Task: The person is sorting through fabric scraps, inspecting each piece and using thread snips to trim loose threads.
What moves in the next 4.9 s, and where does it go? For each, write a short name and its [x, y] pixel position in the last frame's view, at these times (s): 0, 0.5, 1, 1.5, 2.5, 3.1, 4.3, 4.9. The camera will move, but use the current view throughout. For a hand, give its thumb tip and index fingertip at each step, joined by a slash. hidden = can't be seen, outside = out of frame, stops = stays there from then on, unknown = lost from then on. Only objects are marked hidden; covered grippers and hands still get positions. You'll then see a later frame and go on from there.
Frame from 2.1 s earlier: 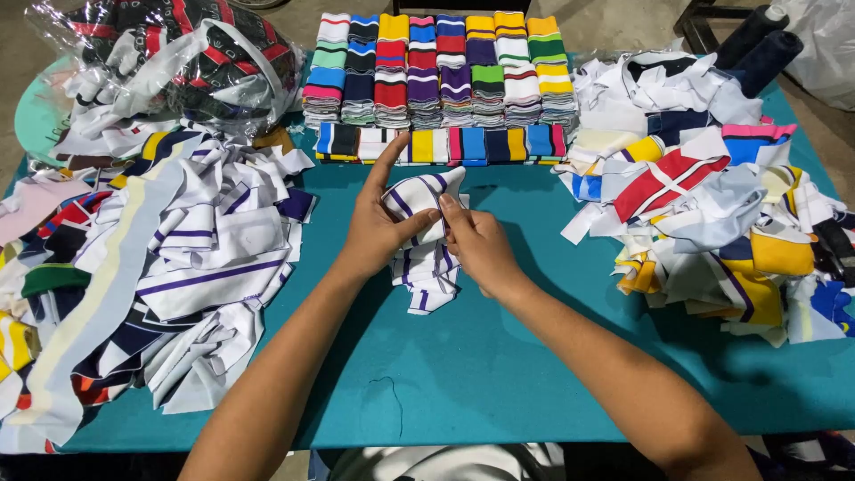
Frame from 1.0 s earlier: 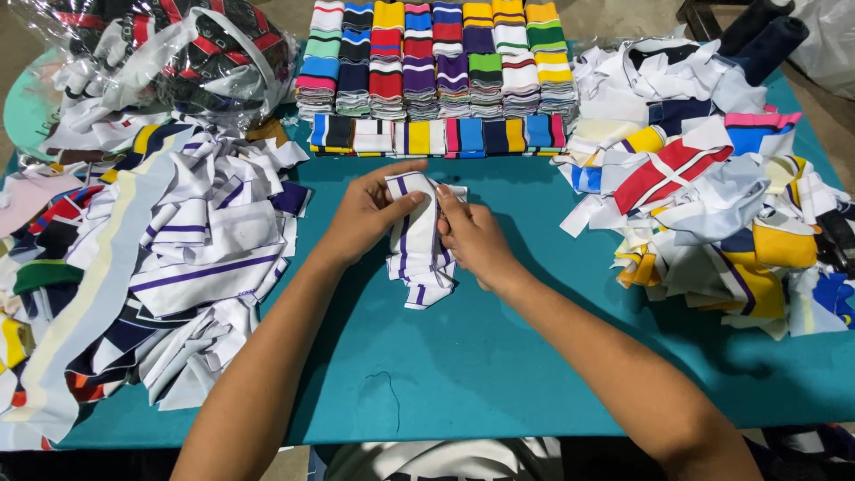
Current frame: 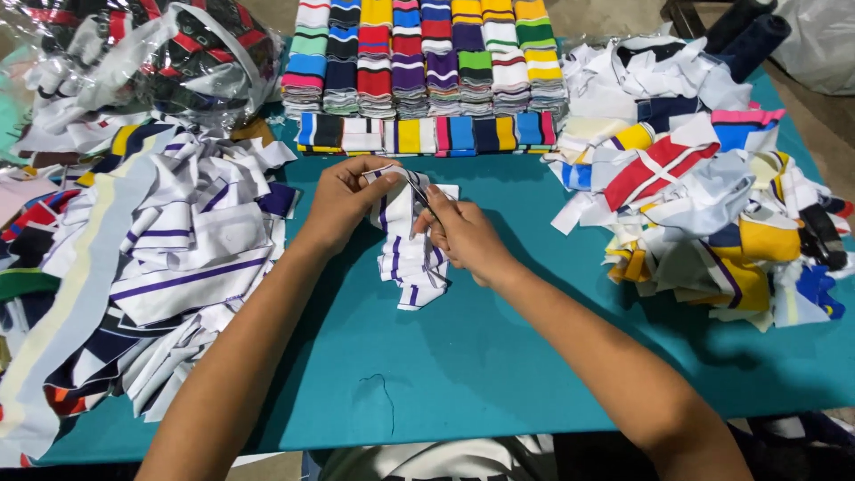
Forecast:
red and green thread snips: [423, 200] [425, 201] [432, 209] [432, 206] hidden hidden hidden [566, 146]
left hand: [399, 175]/[401, 165] [393, 175]/[376, 133] [387, 173]/[368, 127] [413, 191]/[382, 132] [420, 195]/[402, 145] [406, 185]/[385, 141] [414, 191]/[390, 137] [413, 190]/[389, 138]
right hand: [433, 187]/[418, 231] [434, 185]/[421, 225] [434, 187]/[435, 240] [435, 187]/[434, 235] stops

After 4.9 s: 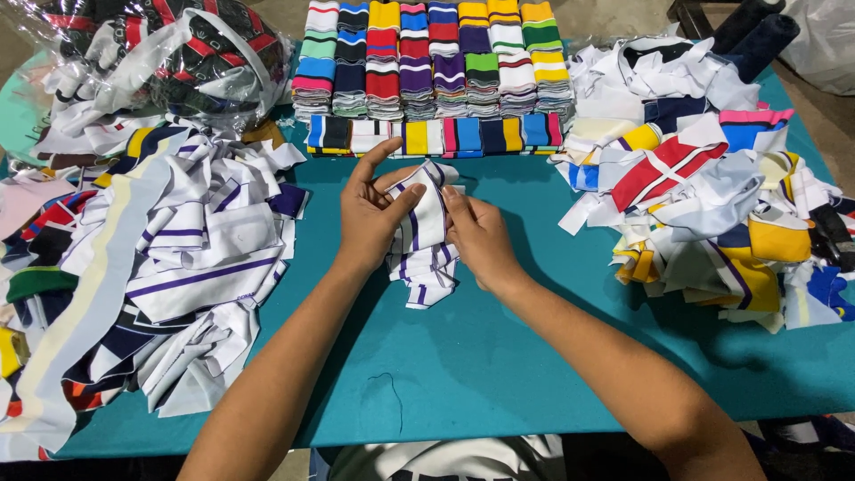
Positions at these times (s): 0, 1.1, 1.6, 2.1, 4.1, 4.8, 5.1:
red and green thread snips: [574, 147] hidden hidden hidden hidden [547, 160] [562, 149]
white strip with purple stripe: [422, 218] [423, 219] [423, 221] [423, 223] [440, 173] [435, 171] [447, 179]
white offcut with purple stripe: hidden hidden hidden hidden [312, 265] [183, 228] [183, 228]
left hand: [422, 191]/[399, 141] [429, 193]/[407, 138] [432, 197]/[412, 141] [431, 200]/[415, 143] [222, 230]/[183, 163] [396, 210]/[380, 175] [393, 196]/[392, 198]
right hand: [448, 189]/[446, 231] [448, 186]/[444, 229] [447, 186]/[447, 230] [443, 185]/[447, 232] [552, 142]/[575, 144] [520, 149]/[526, 181] [529, 144]/[554, 133]

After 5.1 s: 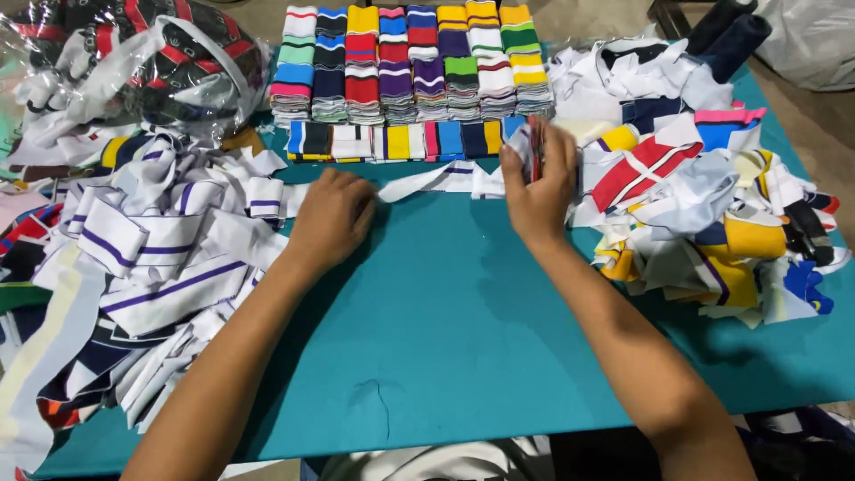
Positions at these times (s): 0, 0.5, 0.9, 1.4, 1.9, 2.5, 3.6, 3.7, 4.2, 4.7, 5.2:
red and green thread snips: [536, 150] [440, 219] [492, 193] [534, 148] [481, 187] [462, 210] [535, 210] [475, 203] [506, 194] stops
white strip with purple stripe: [425, 182] [397, 215] [434, 220] [390, 177] [171, 201] [260, 205] stops
bunch of multicolored fabric scraps: [681, 191] [681, 191] [681, 191] [681, 191] [681, 191] [681, 191] [681, 191] [690, 206] [721, 192] [693, 199] [658, 189]
left hand: [372, 201]/[371, 203] [372, 189]/[381, 213] [434, 247]/[428, 246] [333, 179]/[329, 171] [37, 159]/[58, 144] [228, 144]/[215, 139] [503, 218]/[506, 212] [542, 209]/[540, 201] [639, 173]/[628, 165] [583, 155]/[591, 135] [588, 116]/[583, 111]
right hand: [503, 146]/[527, 135] [421, 236]/[417, 223] [467, 183]/[448, 177] [507, 159]/[501, 142] [460, 191]/[467, 174] [450, 218]/[449, 195] [700, 155]/[778, 124] [673, 182]/[718, 158] [632, 203]/[648, 170] [560, 223]/[564, 188] [672, 174]/[673, 158]

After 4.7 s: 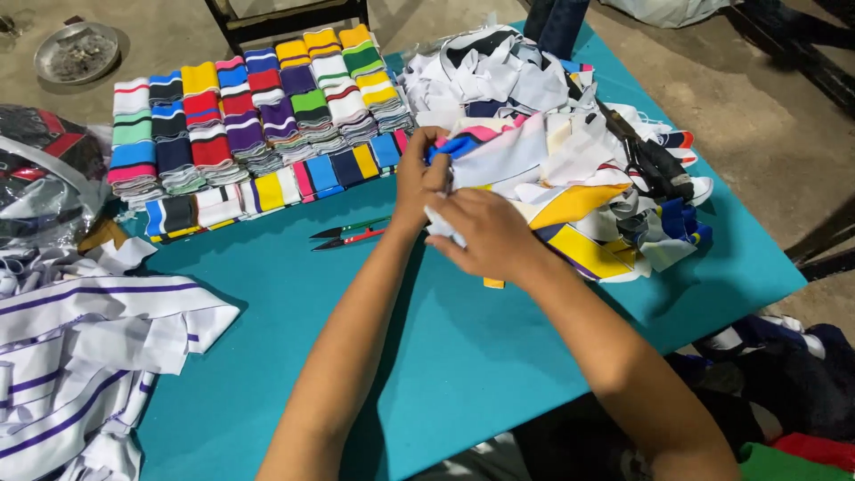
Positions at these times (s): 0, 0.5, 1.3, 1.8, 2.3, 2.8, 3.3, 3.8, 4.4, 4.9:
wide white fabric with navy stripes: hidden hidden hidden hidden [551, 128] [575, 125] [587, 119] [570, 73] [432, 115] [250, 95]
bunch of multicolored fabric scraps: [534, 180] [503, 178] [516, 181] [527, 168] [521, 181] [520, 179] [518, 182] [531, 188] [520, 192] [517, 192]
left hand: [447, 156]/[448, 135] [431, 122]/[429, 116] [494, 191]/[476, 124] [475, 184]/[465, 136] [482, 182]/[464, 141] [479, 177]/[466, 138] [481, 176]/[467, 138] [477, 193]/[469, 135] [372, 79]/[380, 86] outside
right hand: [431, 233]/[425, 198] [528, 155]/[523, 140] [528, 155]/[530, 126] [460, 197]/[444, 181] [538, 138]/[550, 124] [565, 129]/[581, 112] [607, 69]/[616, 57] outside [510, 121]/[507, 85] [564, 170]/[552, 115]

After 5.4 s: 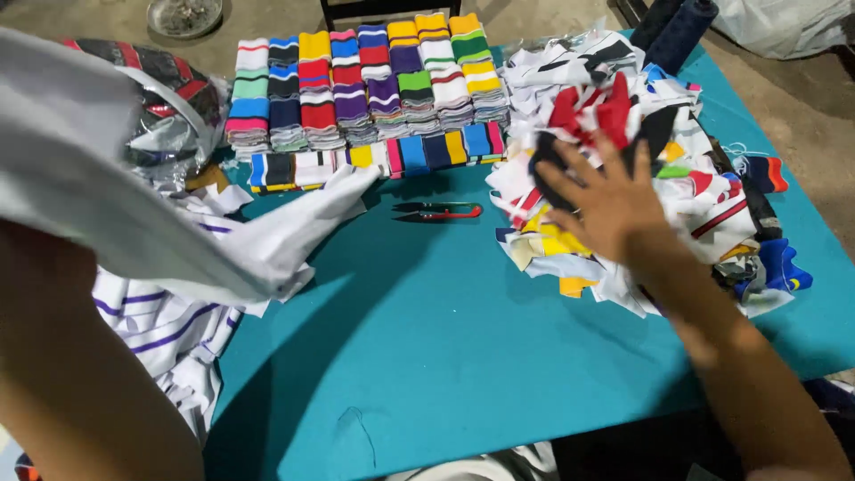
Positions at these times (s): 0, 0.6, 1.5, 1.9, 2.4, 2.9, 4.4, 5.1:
wide white fabric with navy stripes: [357, 143] [310, 264] [376, 206] [381, 193] [379, 246] [359, 234] [363, 198] [359, 203]
bunch of multicolored fabric scraps: [621, 180] [626, 188] [612, 196] stops
right hand: [550, 210]/[545, 161] [522, 222]/[509, 177] [406, 156]/[397, 176] [437, 143]/[436, 133] [456, 211]/[432, 193] [458, 246]/[468, 235] [407, 182]/[394, 172] [436, 171]/[410, 159]

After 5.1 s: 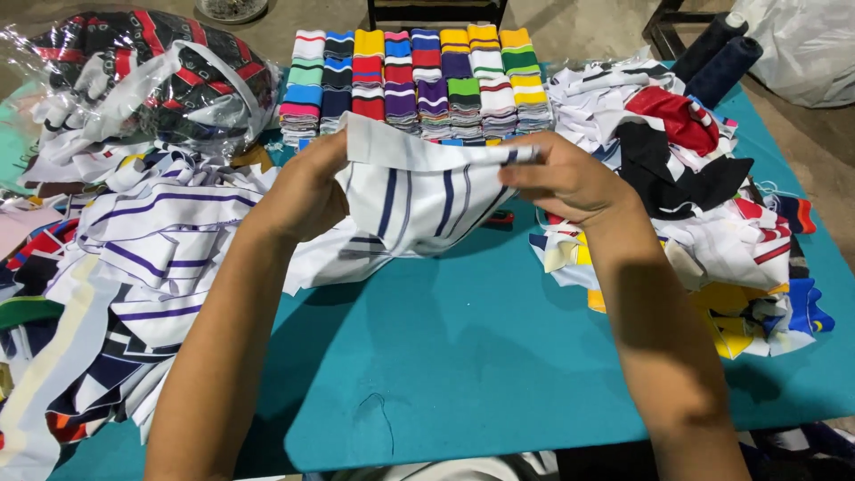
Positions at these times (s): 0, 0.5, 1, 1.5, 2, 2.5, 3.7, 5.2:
wide white fabric with navy stripes: [421, 194] [443, 202] [448, 188] [434, 187] [436, 180] [397, 235] [457, 166] [245, 233]
left hand: [372, 135]/[409, 147] [361, 119]/[427, 151] [415, 192]/[443, 174] [373, 130]/[396, 123] [384, 153]/[390, 116] [400, 165]/[428, 164] [303, 205]/[297, 212] [180, 107]/[199, 50]
right hand: [496, 171]/[471, 158] [519, 124]/[492, 116] [533, 100]/[498, 75] [522, 113]/[495, 86] [526, 129]/[493, 100] [496, 182]/[468, 152] [674, 74]/[679, 89] [482, 218]/[481, 209]

